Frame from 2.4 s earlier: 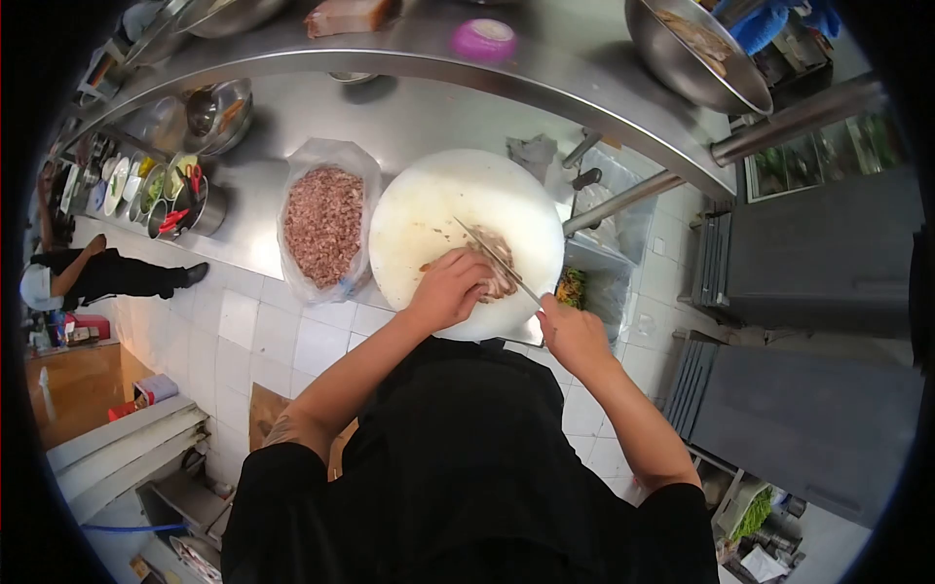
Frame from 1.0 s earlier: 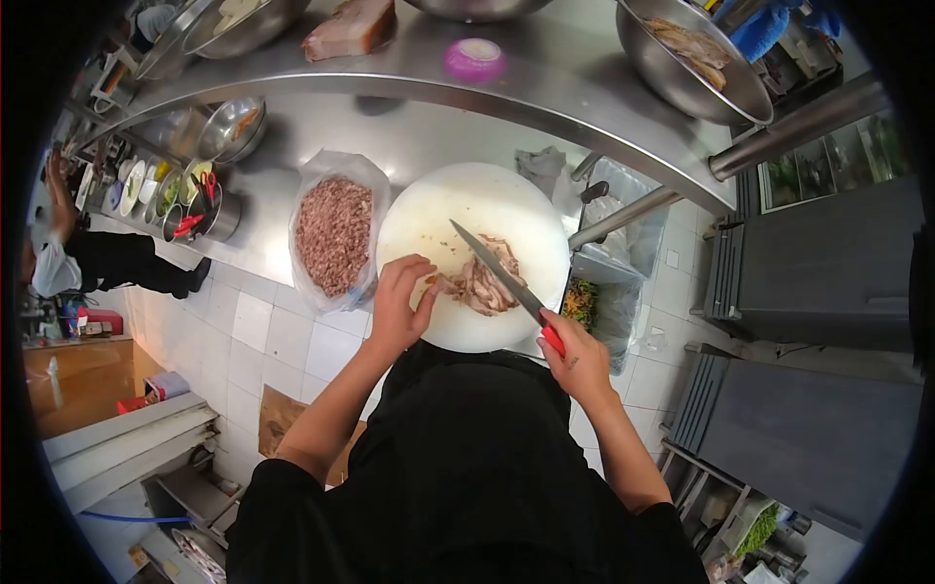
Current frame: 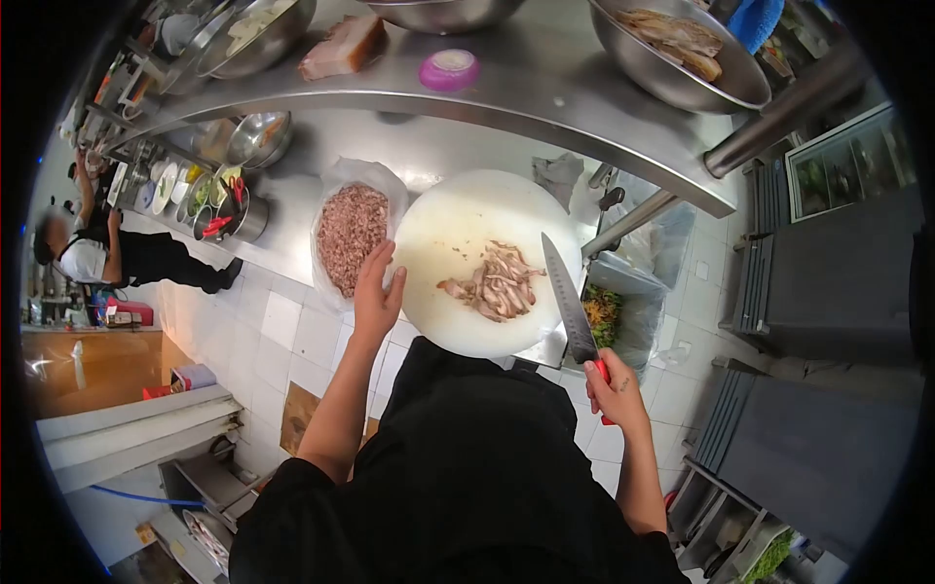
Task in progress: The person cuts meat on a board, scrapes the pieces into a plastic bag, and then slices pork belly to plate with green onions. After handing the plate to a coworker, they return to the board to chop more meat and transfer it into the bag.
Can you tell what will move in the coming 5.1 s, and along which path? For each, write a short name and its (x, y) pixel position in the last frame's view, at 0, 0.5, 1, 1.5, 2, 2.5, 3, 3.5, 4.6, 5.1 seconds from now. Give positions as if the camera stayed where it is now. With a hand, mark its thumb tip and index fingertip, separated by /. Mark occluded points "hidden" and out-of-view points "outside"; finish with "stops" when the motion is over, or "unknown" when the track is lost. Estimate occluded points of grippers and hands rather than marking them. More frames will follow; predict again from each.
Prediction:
red-handled chef's knife: (571, 311) (480, 334) (480, 317) (508, 313) (476, 360) (426, 311) (446, 325) (449, 343) (609, 397) (571, 399)
pile of sliced meat strips: (497, 283) (497, 283) (497, 283) (526, 272) stops
left hand: (400, 270)/(393, 246) (368, 279)/(377, 266) (350, 288)/(359, 277) (341, 322)/(348, 312) (313, 262)/(321, 257) (296, 266)/(305, 262) (299, 271)/(309, 268) (300, 273)/(310, 269) (326, 297)/(335, 291) (366, 337)/(375, 332)
right hand: (586, 366)/(587, 369) (488, 383)/(492, 375) (496, 363)/(506, 348) (513, 355)/(522, 332) (456, 394)/(482, 383) (413, 345)/(435, 330) (431, 358)/(455, 345) (429, 372)/(455, 363) (600, 400)/(598, 403) (550, 434)/(569, 413)

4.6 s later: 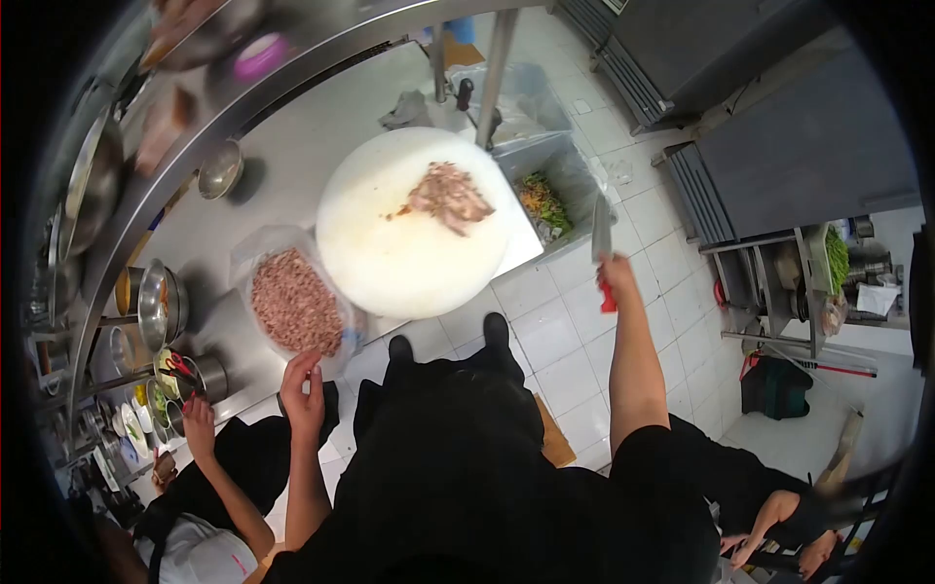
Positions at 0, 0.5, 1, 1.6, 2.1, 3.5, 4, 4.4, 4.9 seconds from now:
red-handled chef's knife: (602, 241) (575, 274) (564, 264) (637, 240) (658, 194) (712, 216) (642, 230) (586, 309) (517, 273)
gray cleaning cloth: (408, 111) (408, 111) (408, 111) (414, 120) (639, 178) (578, 217) (299, 159) stops
perforated steel strainer bowl: (159, 305) (159, 305) (159, 305) (159, 305) (159, 305) (159, 305) (159, 305) (163, 309) (187, 281)
left hand: (315, 368)/(316, 356) (373, 363)/(376, 351) (414, 192)/(422, 180) (420, 111)/(405, 97) (647, 190)/(653, 167) (592, 211)/(582, 192) (229, 189)/(210, 196) (162, 319)/(165, 314) (177, 330)/(172, 325)
right hand: (598, 249)/(598, 253) (586, 315)/(584, 286) (571, 284)/(570, 291) (648, 276)/(644, 281) (670, 191)/(653, 191) (737, 249)/(746, 237) (637, 250)/(652, 236) (571, 324)/(589, 307) (531, 334)/(546, 317)

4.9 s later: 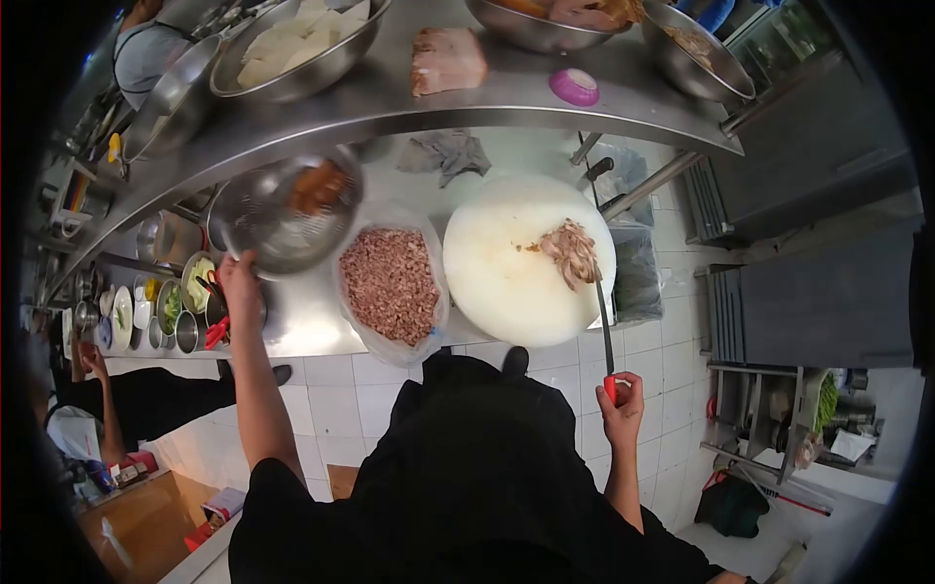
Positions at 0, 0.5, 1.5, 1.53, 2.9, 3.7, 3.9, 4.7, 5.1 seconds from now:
red-handled chef's knife: (606, 336) (611, 306) (597, 323) (601, 319) (594, 303) (601, 305) (597, 311) (585, 332) (584, 330)
perforated steel strainer bowl: (286, 207) (490, 263) (235, 208) stops
golden fried pork belly piece: hidden (515, 291) (509, 289) (509, 289) (531, 294) (534, 300) (534, 300) (546, 302) (543, 301)
golden fried pork belly piece: hidden (539, 274) (517, 266) (517, 266) (517, 266) (496, 282) (501, 269) (477, 280) (477, 280)
left hand: (251, 250)/(248, 242) (427, 294)/(428, 293) (420, 285)/(415, 270) (438, 293)/(434, 272) (534, 315)/(523, 278) (481, 294)/(480, 233) (490, 288)/(472, 225) (546, 326)/(550, 302) (541, 325)/(549, 306)
right hand: (600, 388)/(616, 377) (617, 362)/(630, 347) (587, 368)/(599, 343) (592, 364)/(605, 338) (608, 364)/(612, 336) (618, 353)/(617, 330) (614, 361)/(613, 337) (611, 372)/(619, 366) (606, 367)/(615, 365)

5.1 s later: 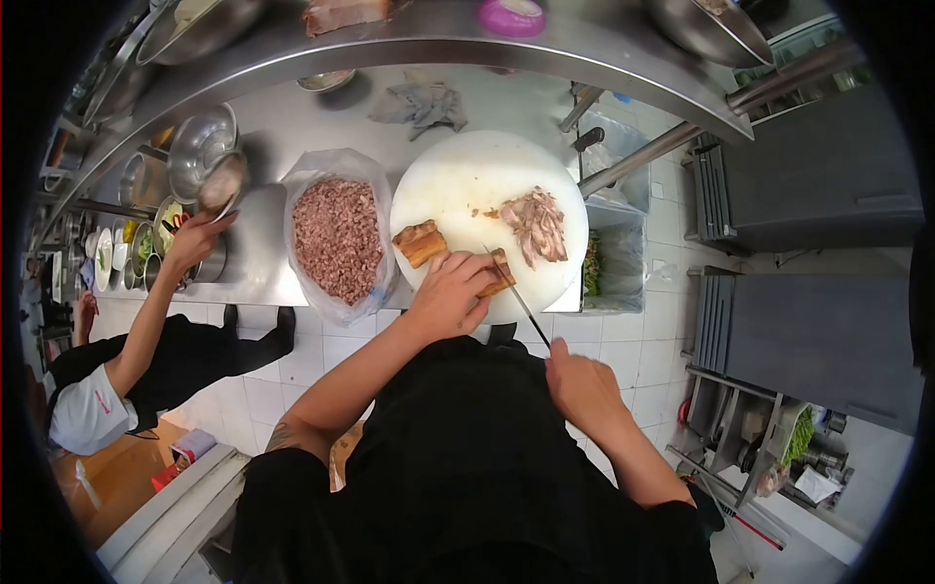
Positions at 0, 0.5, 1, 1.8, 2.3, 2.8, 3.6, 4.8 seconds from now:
red-handled chef's knife: (530, 315) (516, 303) (492, 273) (485, 279) (540, 286) (484, 306) (451, 282) (442, 298)
golden fried pork belly piece: (419, 242) (419, 242) (419, 242) (419, 242) (419, 242) (423, 244) (433, 259) (424, 259)
left hand: (483, 302)/(495, 282) (474, 304)/(482, 288) (473, 301)/(479, 286) (464, 298)/(471, 289) (488, 312)/(489, 262) (424, 274)/(417, 218) (418, 288)/(426, 274) (399, 288)/(391, 259)
right hand: (548, 362)/(560, 361) (540, 355)/(553, 355) (513, 324)/(526, 320) (505, 328)/(518, 319) (548, 343)/(562, 351) (496, 365)/(512, 366) (466, 339)/(479, 338) (463, 356)/(477, 354)

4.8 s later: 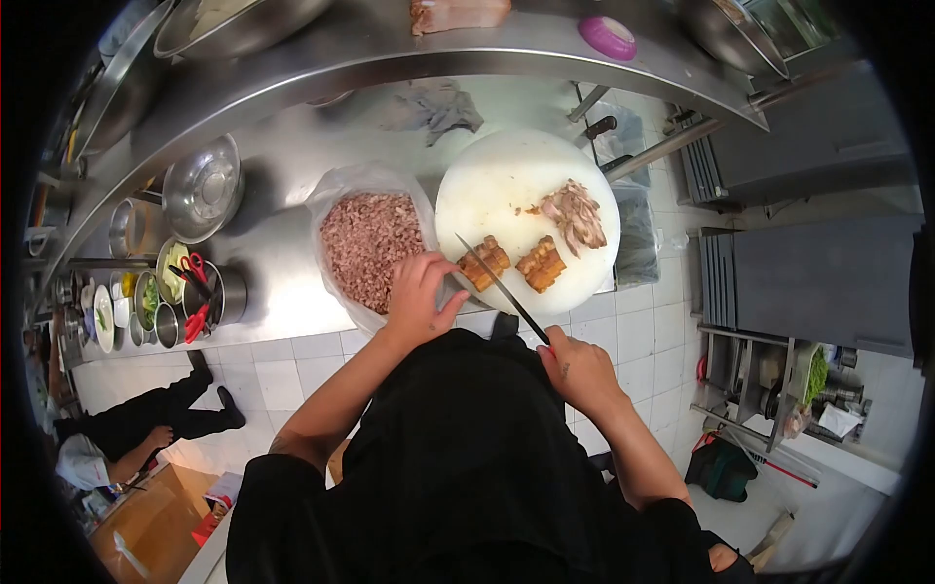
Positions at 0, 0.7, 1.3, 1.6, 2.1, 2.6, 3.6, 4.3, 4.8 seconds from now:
red-handled chef's knife: (511, 298) (487, 276) (553, 177) (585, 187) (607, 221) (591, 230) (604, 244) (569, 372) (560, 377)
golden fried pork belly piece: (541, 264) (541, 264) (541, 264) (541, 264) (541, 264) (541, 264) (541, 264) (544, 271) (527, 241)
golden fried pork belly piece: (482, 263) (484, 261) (497, 271) (506, 273) (516, 279) (508, 289) (486, 256) (503, 293) (503, 293)
left hand: (464, 296)/(453, 268) (473, 291)/(465, 270) (495, 302)/(474, 240) (501, 297)/(476, 237) (514, 291)/(497, 230) (489, 309)/(509, 245) (469, 270)/(494, 236) (536, 296)/(574, 256) (531, 279)/(549, 214)
right hand: (542, 350)/(554, 345) (516, 322)/(525, 307) (585, 205)/(573, 180) (624, 222)/(612, 200) (646, 262)/(638, 244) (634, 271)/(626, 250) (638, 294)/(635, 275) (572, 403)/(565, 416) (560, 410)/(552, 419)

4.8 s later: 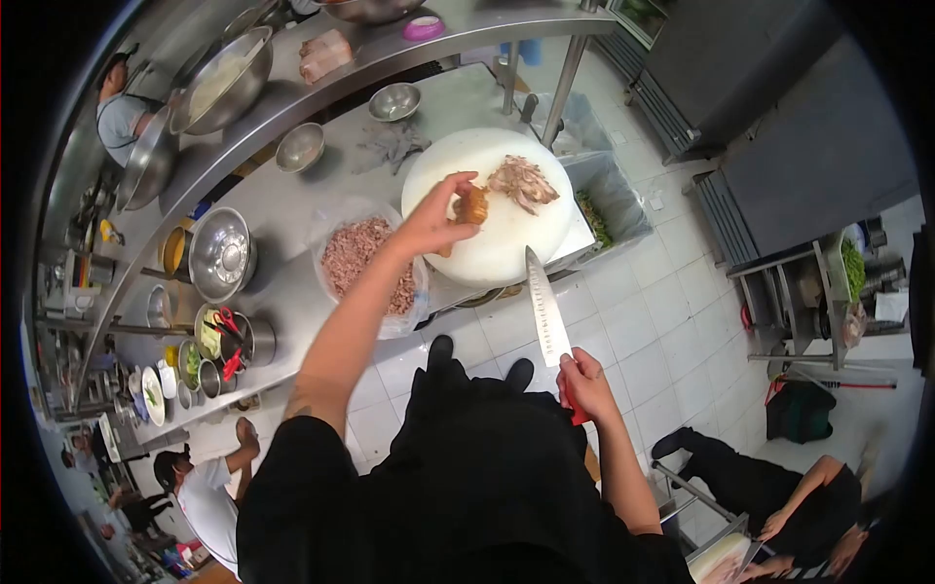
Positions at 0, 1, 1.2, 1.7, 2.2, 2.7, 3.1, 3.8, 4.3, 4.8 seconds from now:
red-handled chef's knife: (551, 324) (458, 331) (452, 332) (438, 331) (428, 292) (444, 290) (461, 285) (361, 339) (234, 419) (223, 416)
golden fried pork belly piece: (469, 206) (437, 234) (437, 233) (436, 234) (438, 231) (451, 236) (445, 229) (317, 306) (207, 395) (199, 394)
golden fried pork belly piece: (441, 245) hidden hidden hidden hidden (418, 238) (415, 241) (297, 337) (192, 425) (185, 423)
left hand: (477, 231)/(475, 176) (421, 251)/(451, 210) (421, 249)/(451, 210) (420, 240)/(435, 224) (423, 242)/(435, 223) (409, 235)/(417, 211) (350, 356)/(347, 339) (434, 508)/(435, 503) (370, 519)/(371, 513) (376, 535)/(373, 528)
right hand: (561, 357)/(559, 369) (458, 370)/(452, 379) (453, 371)/(448, 382) (440, 362)/(433, 373) (428, 307)/(425, 319) (444, 311)/(439, 324) (471, 305)/(475, 320) (380, 347)/(392, 354) (244, 422)/(254, 426) (231, 421)/(240, 424)

